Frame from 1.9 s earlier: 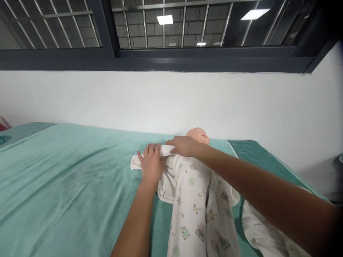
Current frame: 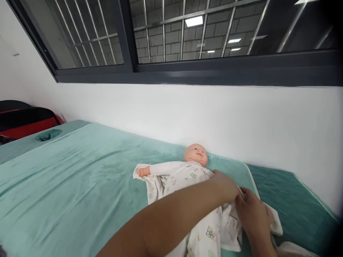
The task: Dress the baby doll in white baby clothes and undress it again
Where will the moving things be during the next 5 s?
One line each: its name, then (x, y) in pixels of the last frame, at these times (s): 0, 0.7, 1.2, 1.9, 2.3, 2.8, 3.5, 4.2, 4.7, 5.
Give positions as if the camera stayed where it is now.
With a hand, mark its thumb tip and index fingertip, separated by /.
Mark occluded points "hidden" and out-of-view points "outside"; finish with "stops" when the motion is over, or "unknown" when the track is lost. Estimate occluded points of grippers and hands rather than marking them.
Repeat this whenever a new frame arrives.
baby doll: hidden (179, 172) (185, 181) (192, 181) stops
white bear-print baby pants: (201, 228) (201, 228) (201, 228) (184, 221) (182, 245) outside outside outside (185, 253) (185, 252)
white bear-print baby shirt: (230, 223) (225, 214) (228, 221) (235, 235) stops
right hand: (235, 188)/(235, 189) (248, 195)/(247, 196) unknown

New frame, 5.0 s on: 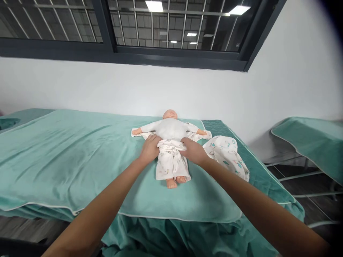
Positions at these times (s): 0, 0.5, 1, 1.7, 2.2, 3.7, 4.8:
white bear-print baby pants: (172, 160) (173, 162) (173, 165) (176, 166) (179, 186) (167, 154) (154, 133)
left hand: (157, 146)/(161, 144) (158, 153)/(161, 149) (162, 173)/(164, 152) (170, 190)/(172, 162) (174, 190)/(173, 176) (160, 105)/(148, 105) (150, 122)/(148, 119)
right hand: (181, 148)/(181, 145) (180, 161)/(185, 155) (188, 186)/(183, 154) (180, 184)/(184, 165) (186, 186)/(191, 178) (183, 139)/(191, 141) (173, 125)/(171, 124)

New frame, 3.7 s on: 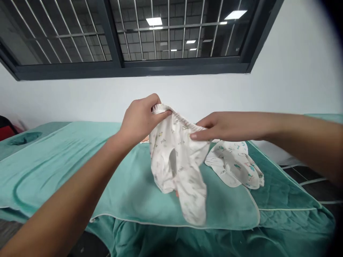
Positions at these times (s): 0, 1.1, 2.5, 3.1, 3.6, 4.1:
baby doll: (180, 139) (180, 139) (183, 129) (134, 135) (124, 137) (122, 137)
white bear-print baby pants: (178, 158) (163, 139) (159, 169) stops
white bear-print baby shirt: (203, 141) (203, 141) (203, 141) (203, 141) (203, 141) (163, 136)
left hand: (169, 113)/(157, 114) (160, 129)/(157, 126) (178, 122)/(173, 124) (128, 129)/(127, 132) (113, 134)/(114, 139) (157, 159)/(157, 154)
right hand: (193, 143)/(201, 145) (181, 131)/(178, 130) (184, 110)/(188, 113) (141, 122)/(143, 123) (138, 122)/(143, 125) (174, 133)/(176, 134)

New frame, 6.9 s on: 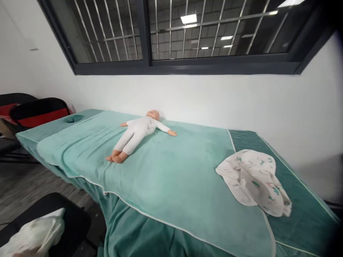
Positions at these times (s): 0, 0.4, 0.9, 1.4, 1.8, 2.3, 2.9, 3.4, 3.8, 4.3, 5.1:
white teal-print baby shirt: (253, 178) (253, 178) (252, 179) (241, 173) (231, 166) (222, 161) (213, 154) (213, 157) (210, 157) (217, 161) (215, 156)
white teal-print baby pants: hidden hidden hidden hidden hidden (243, 149) (244, 154) (266, 164) (295, 181) stops

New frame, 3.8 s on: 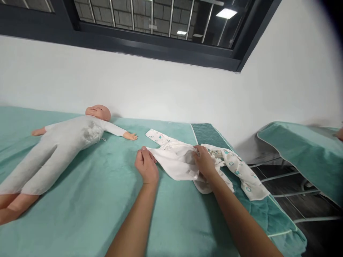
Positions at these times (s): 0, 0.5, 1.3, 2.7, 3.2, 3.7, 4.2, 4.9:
white teal-print baby shirt: (177, 160) (184, 162) (183, 159) (163, 180) (156, 173) (159, 172) (159, 160) (160, 157)
left hand: (146, 148)/(151, 159) (150, 147)/(154, 147) (160, 160)/(162, 158) (109, 185)/(109, 183) (130, 149)/(131, 143) (147, 158)/(145, 149) (147, 143)/(137, 131) (152, 143)/(146, 134)
right hand: (195, 152)/(194, 148) (216, 154)/(213, 156) (195, 155)/(199, 155) (233, 155)/(219, 150) (182, 148)/(181, 142) (170, 155)/(175, 152) (173, 148)/(176, 139) (167, 142)/(176, 137)

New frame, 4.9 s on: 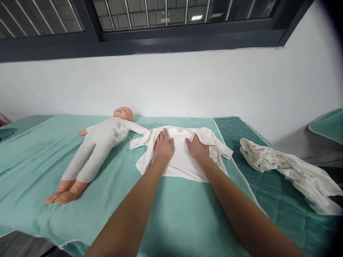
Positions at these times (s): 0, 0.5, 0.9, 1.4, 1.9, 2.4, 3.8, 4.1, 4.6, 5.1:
left hand: (172, 138)/(165, 129) (173, 140)/(167, 134) (182, 144)/(187, 137) (181, 143)/(185, 136) (181, 143)/(183, 136) (181, 143)/(183, 136) (180, 142)/(182, 135) stops
right hand: (188, 138)/(197, 132) (188, 137)/(195, 134) (187, 137)/(193, 133) (183, 139)/(191, 132) (189, 132)/(191, 131) (194, 125)/(193, 126) (228, 132)/(230, 128) (205, 138)/(205, 138) (212, 133)/(206, 136) (223, 138)/(221, 132)

